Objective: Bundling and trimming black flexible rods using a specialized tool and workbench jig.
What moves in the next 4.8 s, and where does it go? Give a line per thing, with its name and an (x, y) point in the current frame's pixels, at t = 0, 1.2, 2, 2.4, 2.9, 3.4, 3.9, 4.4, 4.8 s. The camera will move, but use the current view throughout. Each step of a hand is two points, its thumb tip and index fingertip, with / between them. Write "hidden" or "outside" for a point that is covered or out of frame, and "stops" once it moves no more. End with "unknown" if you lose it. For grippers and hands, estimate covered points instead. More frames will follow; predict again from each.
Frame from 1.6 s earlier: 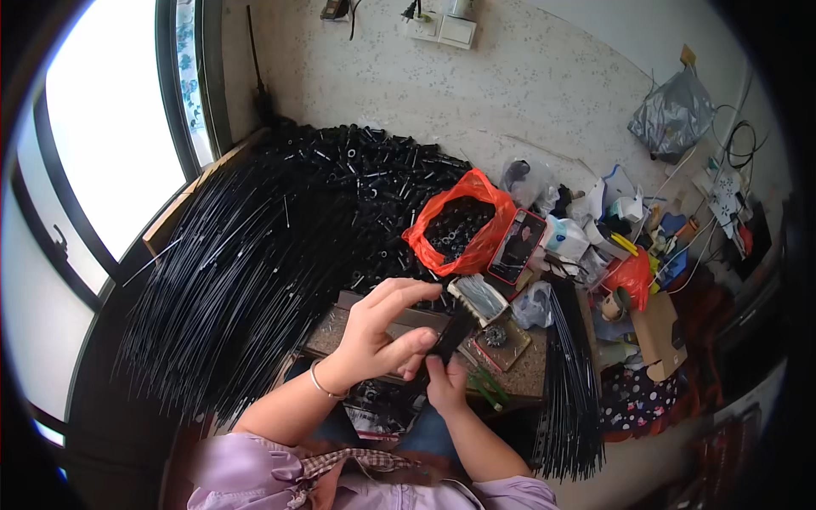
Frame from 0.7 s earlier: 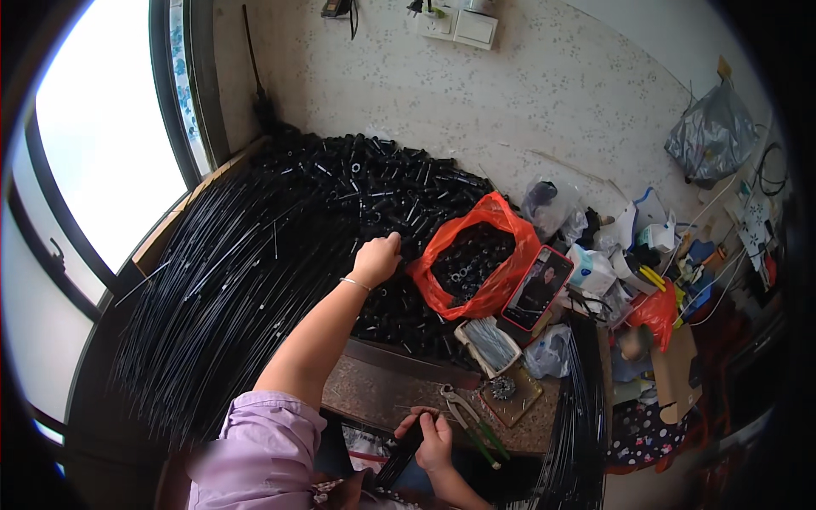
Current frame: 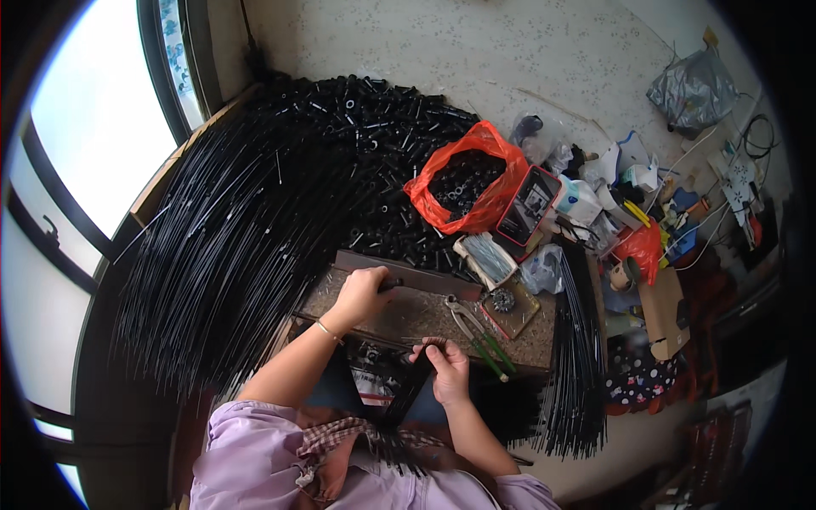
bundle of black rods: (405, 395) (388, 413) (388, 405) (384, 411) (389, 402) (388, 406) (387, 407) stops
black plastic sleeve: (389, 282) (354, 336) (374, 352) (387, 349) (401, 320) (397, 317) (391, 326) (385, 334) (406, 339)
left hand: (393, 291)/(387, 279) (381, 349)/(388, 338) (390, 354)/(391, 339) (379, 363)/(380, 352) (414, 339)/(428, 318) (391, 333)/(397, 318) (394, 342)/(394, 332) (387, 349)/(391, 340) (398, 375)/(402, 343)
right hand: (430, 347)/(426, 342) (404, 354)/(412, 346) (405, 351)/(403, 347) (397, 362)/(379, 361) (399, 359)/(396, 359) (397, 361)/(394, 362) (397, 359)/(392, 360) (393, 367)/(386, 367) (409, 367)/(400, 352)

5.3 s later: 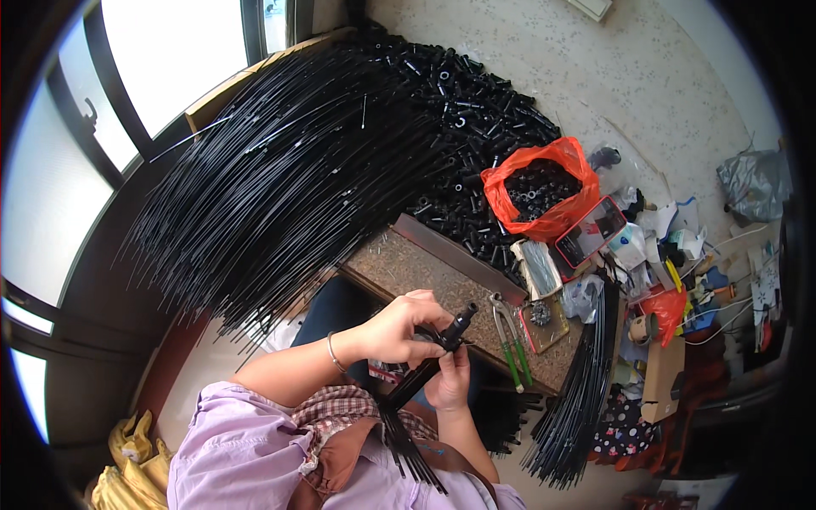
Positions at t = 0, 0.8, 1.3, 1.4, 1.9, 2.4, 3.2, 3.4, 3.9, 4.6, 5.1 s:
bundle of black rods: (408, 389) (409, 399) (433, 369) (454, 349) (415, 358) (427, 330) (417, 350) (408, 353) (426, 325) (468, 330) (475, 327)
black plastic sleeve: (460, 323) (431, 376) (471, 324) (488, 317) (443, 337) (455, 305) (441, 334) (426, 347) (443, 304) (483, 324) (502, 317)
green-handled pincers: (510, 340) (510, 340) (510, 340) (510, 340) (510, 340) (510, 340) (510, 340) (510, 340) (510, 340) (510, 340) (491, 344)
left hand: (439, 355)/(453, 331) (415, 377)/(414, 370) (433, 332)/(458, 309) (436, 360)/(468, 302) (435, 371)/(442, 345) (427, 389)/(414, 322) (431, 366)/(440, 343) (408, 382)/(431, 364) (437, 341)/(445, 322) (475, 344)/(489, 320) (495, 359)/(515, 301)
right hand: (449, 351)/(442, 330) (419, 390)/(414, 374) (455, 351)/(453, 340) (464, 341)/(466, 331) (427, 364)/(428, 350) (444, 335)/(445, 334) (428, 360)/(435, 349) (413, 372)/(425, 359) (433, 336)/(444, 333) (479, 359)/(491, 360) (483, 371)/(487, 356)

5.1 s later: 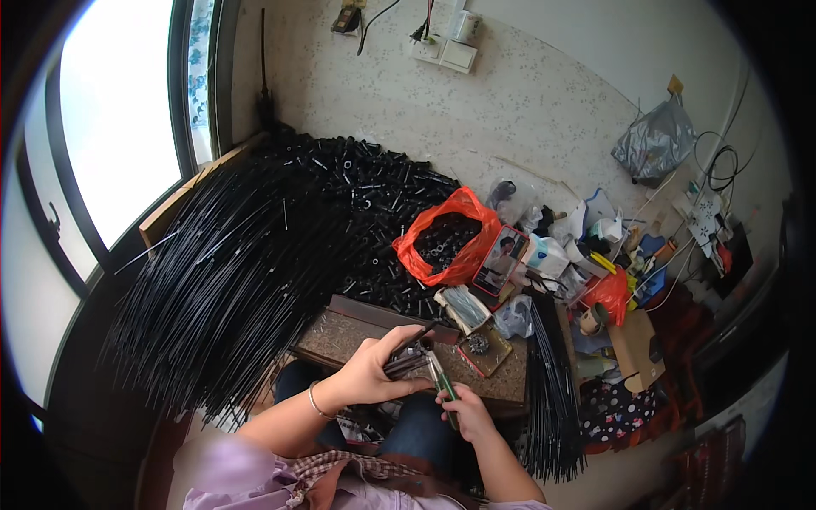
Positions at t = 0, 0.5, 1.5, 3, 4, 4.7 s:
bundle of black rods: (403, 362) (366, 325) (373, 326) (345, 343) (333, 330) (353, 336)
black plastic sleeve: (422, 348) hidden hidden (356, 335) (346, 323) (368, 329)
green-handled pincers: (441, 381) (435, 378) (434, 385) (403, 399) (401, 394) (399, 415)
left hand: (430, 382)/(428, 333) (408, 378)/(384, 296) (405, 390)/(392, 329) (402, 365)/(383, 330) (352, 358)/(357, 335) (389, 351)/(384, 338)
right hand: (442, 405)/(442, 392) (455, 417)/(464, 406) (423, 434)/(422, 414) (397, 433)/(399, 420) (446, 432)/(435, 421) (400, 455)/(393, 454)

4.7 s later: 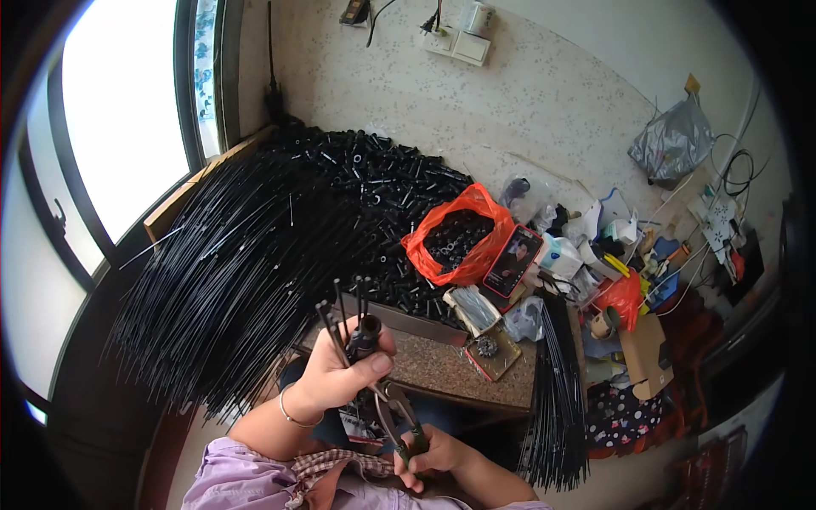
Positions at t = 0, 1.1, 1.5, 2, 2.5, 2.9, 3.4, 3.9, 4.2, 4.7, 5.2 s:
bundle of black rods: (351, 342) (364, 333) (383, 342) (373, 344) (393, 359) (417, 372) (409, 381) (358, 340) (366, 350) (370, 343) (370, 338)
black plastic sleeve: (366, 335) (375, 331) (399, 334) (382, 344) (399, 359) (430, 365) (427, 371) (363, 330) (376, 343) (382, 340) (379, 331)
green-handled pincers: (398, 421) (404, 410) (402, 411) (483, 321) (489, 327) (503, 351) (500, 411) (408, 413) (419, 424) (419, 408) (425, 394)
left hand: (387, 359)/(383, 344) (404, 387)/(382, 351) (420, 377)/(400, 353) (418, 377)/(407, 340) (425, 389)/(421, 362) (455, 403)/(442, 341) (444, 414)/(424, 332) (398, 393)/(397, 333) (407, 382)/(394, 358) (416, 376)/(400, 344) (415, 368)/(397, 338)
right hand: (397, 462)/(390, 459) (401, 440)/(384, 416) (390, 445)/(385, 438) (488, 351)/(495, 343) (492, 349)/(500, 341) (439, 387)/(453, 373) (412, 400)/(440, 385) (415, 444)/(405, 430) (428, 450)/(404, 428) (423, 433)/(418, 406) (428, 417)/(425, 396)

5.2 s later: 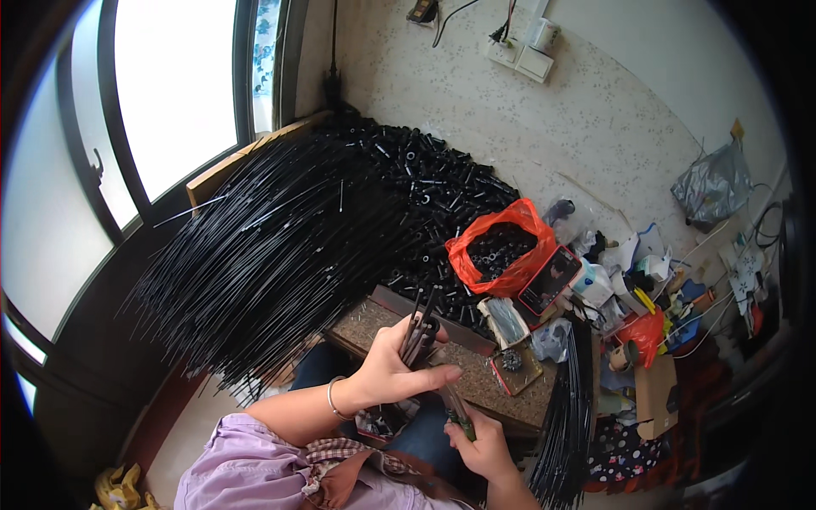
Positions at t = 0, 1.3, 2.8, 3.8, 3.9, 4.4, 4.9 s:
bundle of black rods: (417, 337) (478, 429) (437, 411) (458, 396) (472, 390) (484, 394) (435, 402)
green-handled pincers: (453, 400) (497, 372) stops
round black plastic cap: hidden hidden hidden hidden hidden (490, 260) (474, 371)
left hand: (456, 373)/(443, 341) (396, 418)/(398, 437) (435, 392)/(444, 381) (467, 331)/(464, 329) (479, 304)/(479, 297) (492, 267)/(493, 258) (460, 363)/(469, 359)
right hand: (451, 423)/(452, 402) (589, 435)/(560, 411) (466, 411)/(464, 399) (500, 376)/(497, 367) (505, 378)/(507, 367) (522, 377)/(527, 370) (473, 387)/(474, 371)

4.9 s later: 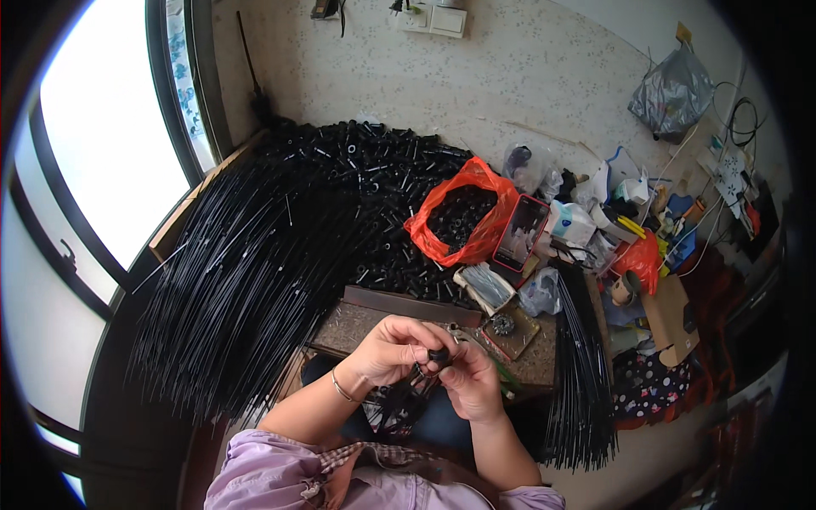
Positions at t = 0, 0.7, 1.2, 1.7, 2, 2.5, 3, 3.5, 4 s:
bundle of black rods: (408, 395) (404, 404) (404, 397) (409, 399) (418, 394) (423, 394) (409, 408) (413, 410) (408, 418)
round black plastic cap: (439, 356) (423, 363) (421, 357) (428, 378) (454, 352) (450, 357) (448, 360) (423, 378) (406, 380)
left hand: (422, 351)/(430, 345) (408, 371)/(421, 351) (408, 358)/(413, 349) (413, 384)/(423, 374) (419, 365)/(410, 358) (435, 368)/(430, 360) (432, 369)/(433, 359) (426, 389)/(438, 370) (399, 389)/(420, 386)
right hand: (446, 371)/(444, 354) (446, 385)/(441, 372) (431, 380)/(428, 370) (434, 386)/(436, 365) (454, 365)/(450, 342) (450, 369)/(457, 346) (450, 374)/(452, 354) (427, 390)/(443, 356) (417, 399)/(432, 377)

